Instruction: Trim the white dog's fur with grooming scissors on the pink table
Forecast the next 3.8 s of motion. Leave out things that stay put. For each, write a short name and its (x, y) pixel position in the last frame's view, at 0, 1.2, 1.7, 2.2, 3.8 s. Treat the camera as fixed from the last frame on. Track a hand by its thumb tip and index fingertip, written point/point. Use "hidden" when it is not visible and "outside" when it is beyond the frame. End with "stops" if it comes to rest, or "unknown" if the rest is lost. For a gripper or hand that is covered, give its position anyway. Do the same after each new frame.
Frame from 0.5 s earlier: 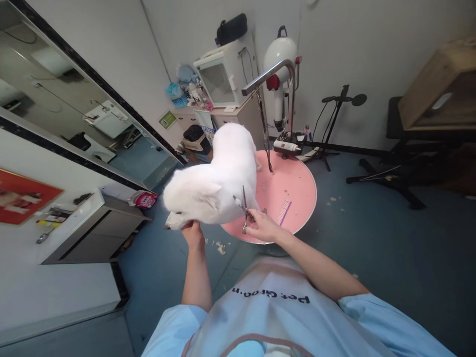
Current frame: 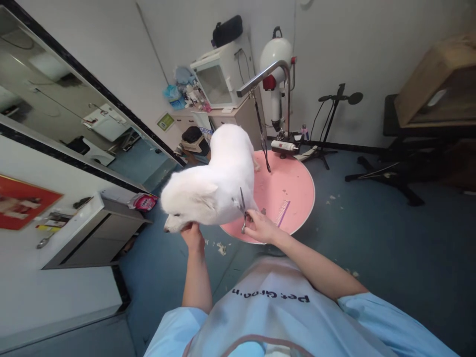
metal grooming scissors: (243, 209) (250, 209) (250, 199) (250, 189) hidden
fluffy white dog: (220, 180) (234, 178) (232, 176) (229, 175) (191, 178)
left hand: (199, 215)/(191, 206) (200, 214)/(194, 208) (201, 216)/(196, 210) (201, 217)/(198, 215) (195, 213)/(195, 212)
right hand: (248, 226)/(246, 220) (250, 224)/(251, 219) (256, 215)/(252, 209) (260, 207)/(257, 201) (276, 238)/(278, 239)

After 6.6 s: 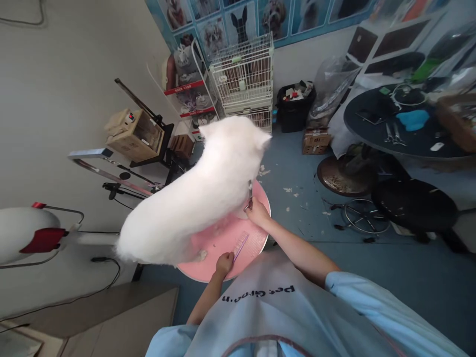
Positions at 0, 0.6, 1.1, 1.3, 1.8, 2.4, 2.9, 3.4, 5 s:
metal grooming scissors: (250, 195) (254, 187) (253, 185) (256, 182) (259, 178) (254, 185) (254, 189) hidden hidden
right hand: (244, 210)/(246, 205) (250, 204)/(252, 198) (248, 201)/(251, 195) (249, 198)/(251, 192) (254, 191)/(253, 184) (251, 197)/(250, 191) (249, 199)/(248, 192) unknown

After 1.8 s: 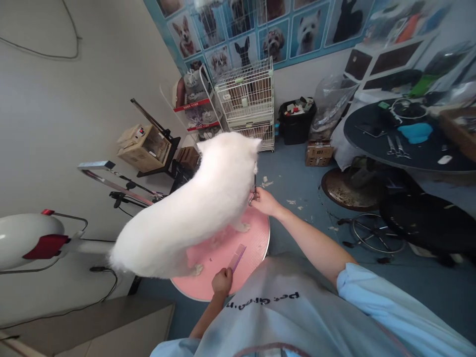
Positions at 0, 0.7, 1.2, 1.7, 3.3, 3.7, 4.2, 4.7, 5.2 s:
metal grooming scissors: (254, 189) (250, 196) (250, 200) hidden hidden (254, 191) (254, 196) stops
right hand: (249, 202)/(248, 195) (245, 208)/(245, 202) (244, 211)/(244, 203) unknown

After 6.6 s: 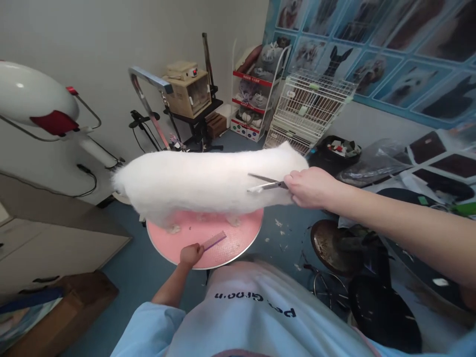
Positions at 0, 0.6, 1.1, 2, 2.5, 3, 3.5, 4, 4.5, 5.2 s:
metal grooming scissors: (271, 183) (262, 183) (281, 161) (269, 158) (261, 157) (258, 155) (242, 153) (231, 153) (252, 154) (262, 159)
purple grooming comb: (213, 241) (213, 241) (212, 241) (229, 242) stops
left hand: (202, 245)/(198, 252) (202, 245)/(198, 254) (203, 245)/(200, 255) (221, 251)/(220, 261) stops
right hand: (293, 195)/(289, 188) (288, 189)/(284, 186) (299, 174)/(297, 169) (287, 163)/(283, 163) (276, 161)/(272, 162) (274, 160)/(270, 161) (259, 159)/(255, 160) (243, 158)/(241, 159) (270, 159)/(267, 155) (278, 168)/(274, 163)

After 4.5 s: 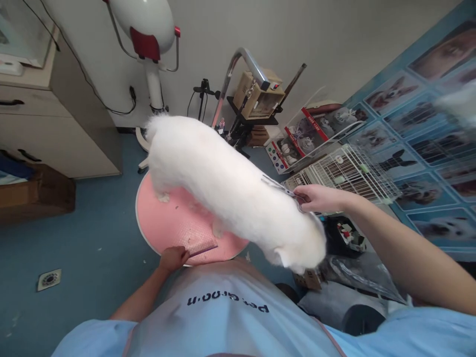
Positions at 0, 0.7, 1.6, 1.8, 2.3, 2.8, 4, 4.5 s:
metal grooming scissors: (286, 191) (292, 203) (279, 211) (277, 213) (275, 217) (271, 224) (256, 212) (249, 214)
purple grooming comb: (202, 248) (202, 247) (202, 247) (202, 247) (201, 245) (200, 243) (184, 240) (185, 240)
left hand: (188, 251)/(183, 257) (188, 250)/(182, 256) (188, 250)/(182, 255) (187, 249)/(182, 255) (187, 248)/(181, 253) (187, 247)/(180, 251) (173, 234)/(166, 236) (172, 235)/(165, 237)
right hand: (300, 209)/(298, 202) (302, 223)/(301, 214) (297, 227)/(295, 220) (294, 230)/(295, 224) (296, 234)/(293, 230) (294, 243)/(293, 239) (267, 240)/(268, 233) (262, 241)/(263, 234)

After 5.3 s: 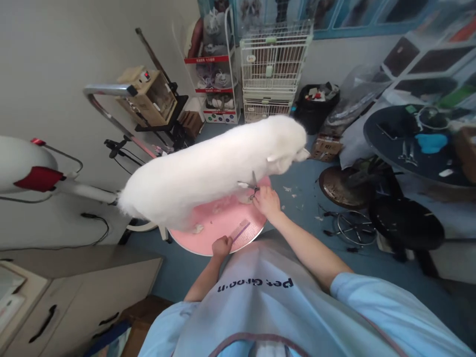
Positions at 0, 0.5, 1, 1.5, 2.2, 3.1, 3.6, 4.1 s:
metal grooming scissors: (253, 187) (259, 185) (266, 179) (270, 173) (268, 211) (271, 210) (259, 193) (263, 173)
purple grooming comb: (239, 230) (239, 232) (239, 233) (240, 233) (238, 224) (263, 196) (262, 227) (262, 227)
fluffy white dog: (210, 173) (210, 173) (210, 173) (210, 173) (210, 173) (214, 167) (237, 162) (239, 162)
left hand: (229, 237)/(228, 245) (228, 238)/(227, 245) (228, 237)/(227, 246) (229, 239)/(229, 249) (232, 228)/(232, 240) (257, 151)/(254, 149) (278, 123)/(271, 130) (275, 119)/(270, 125)
right hand: (256, 196)/(260, 193) (259, 192)/(262, 189) (267, 187)/(268, 183) (270, 182)/(272, 178) (259, 211)/(256, 209) (274, 200)/(268, 200) (252, 204)/(250, 202) (261, 183)/(259, 177)

